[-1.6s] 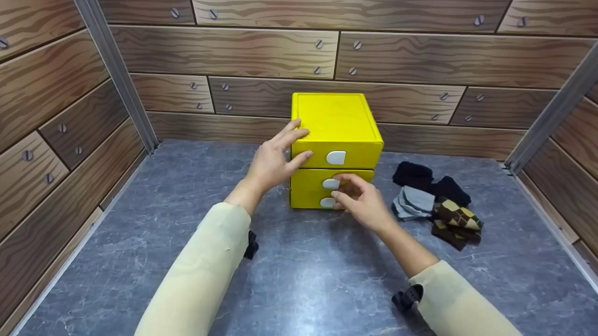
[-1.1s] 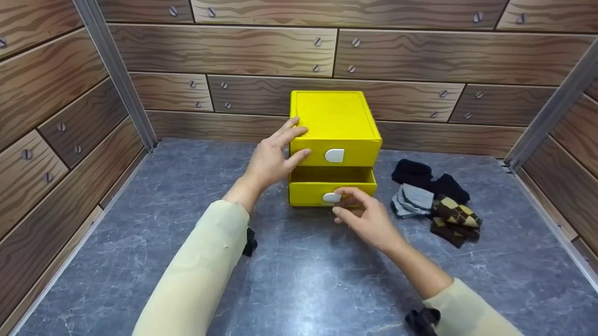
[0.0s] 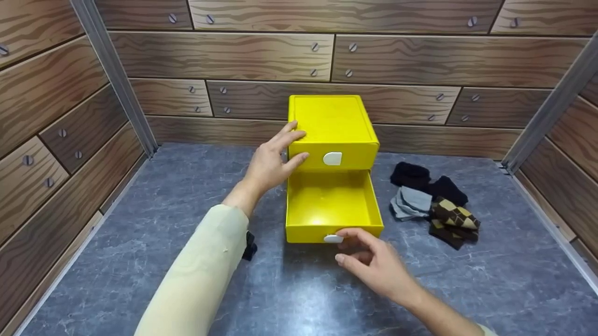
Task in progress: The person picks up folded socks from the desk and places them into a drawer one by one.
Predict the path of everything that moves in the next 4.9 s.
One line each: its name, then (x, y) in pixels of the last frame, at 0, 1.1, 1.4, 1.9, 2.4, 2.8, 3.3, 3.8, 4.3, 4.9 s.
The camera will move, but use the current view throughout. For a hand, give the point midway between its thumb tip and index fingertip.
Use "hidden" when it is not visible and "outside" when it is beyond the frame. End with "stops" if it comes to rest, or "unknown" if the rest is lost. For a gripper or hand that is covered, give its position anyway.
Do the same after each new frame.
brown and yellow argyle socks: (454, 221) (454, 221) (454, 221) (454, 221) (454, 221) (453, 219) (454, 220) (457, 221) (466, 203) (428, 191)
right hand: (343, 247) (375, 250) (435, 214) (472, 195) (462, 213) (461, 217) (462, 216) (470, 218) (483, 208) (443, 195)

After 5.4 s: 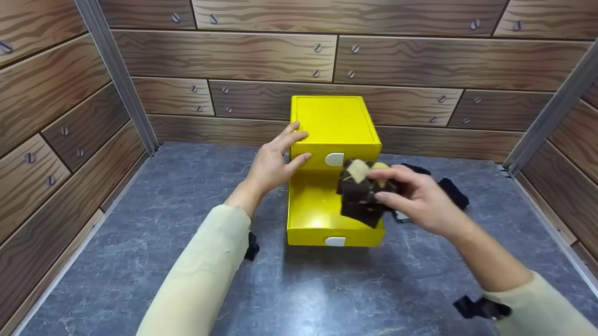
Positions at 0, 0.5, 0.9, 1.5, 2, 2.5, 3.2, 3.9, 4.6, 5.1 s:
brown and yellow argyle socks: (366, 191) (333, 198) (318, 208) (313, 215) stops
gray folded socks: (401, 217) (401, 217) (401, 217) (401, 217) (401, 217) (401, 217) (401, 217) (401, 217) (401, 217) (417, 202)
right hand: (380, 191) (341, 194) (326, 204) (321, 217) (319, 219) (325, 211) (404, 169) (440, 172) (427, 193) (422, 202)

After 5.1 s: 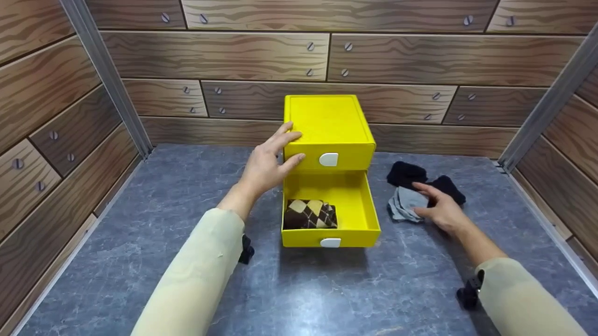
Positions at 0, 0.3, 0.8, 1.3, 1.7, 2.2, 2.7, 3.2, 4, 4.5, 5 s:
gray folded socks: (407, 204) (408, 205) (407, 206) (402, 199) (404, 191) (398, 183) (363, 196) (349, 206) stops
right hand: (418, 200) (418, 200) (418, 201) (419, 194) (415, 191) (408, 185) (371, 199) (355, 210) (355, 216) stops

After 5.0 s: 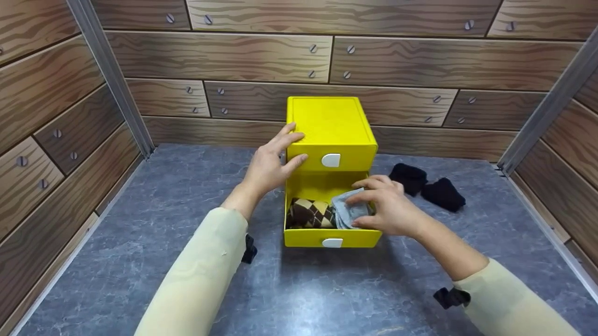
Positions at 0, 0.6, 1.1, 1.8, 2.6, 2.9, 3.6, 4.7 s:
yellow drawer with white handle: (333, 239) (333, 239) (333, 239) (333, 239) (332, 238) (332, 233) (328, 198) (327, 183)
right hand: (356, 217) (364, 214) (365, 215) (355, 252) (342, 252) (340, 246) (336, 211) (336, 194)

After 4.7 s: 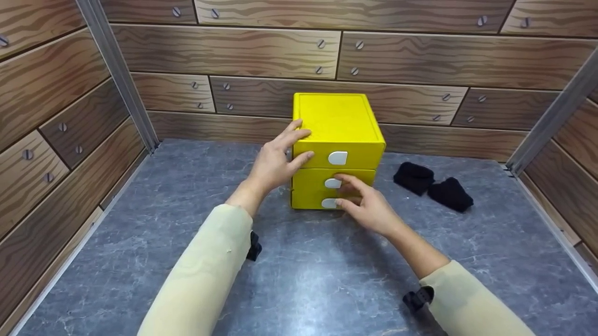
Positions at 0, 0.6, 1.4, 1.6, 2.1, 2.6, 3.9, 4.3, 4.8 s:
yellow drawer with white handle: (329, 201) (329, 201) (329, 201) (329, 201) (329, 200) (330, 207) (335, 247) (335, 260) (336, 264)
right hand: (342, 192) (343, 195) (349, 206) (346, 208) (340, 208) (341, 215) (348, 260) (349, 273) (351, 278)

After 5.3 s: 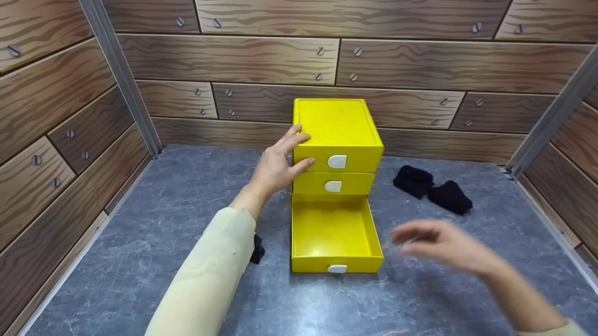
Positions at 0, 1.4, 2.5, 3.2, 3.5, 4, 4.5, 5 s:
black folded socks: (450, 198) (448, 197) (449, 207) (430, 211) (388, 214) (336, 226) (320, 240) (316, 244)
right hand: (403, 243) (452, 194) (450, 210) (436, 214) (396, 218) (345, 229) (328, 244) (324, 249)

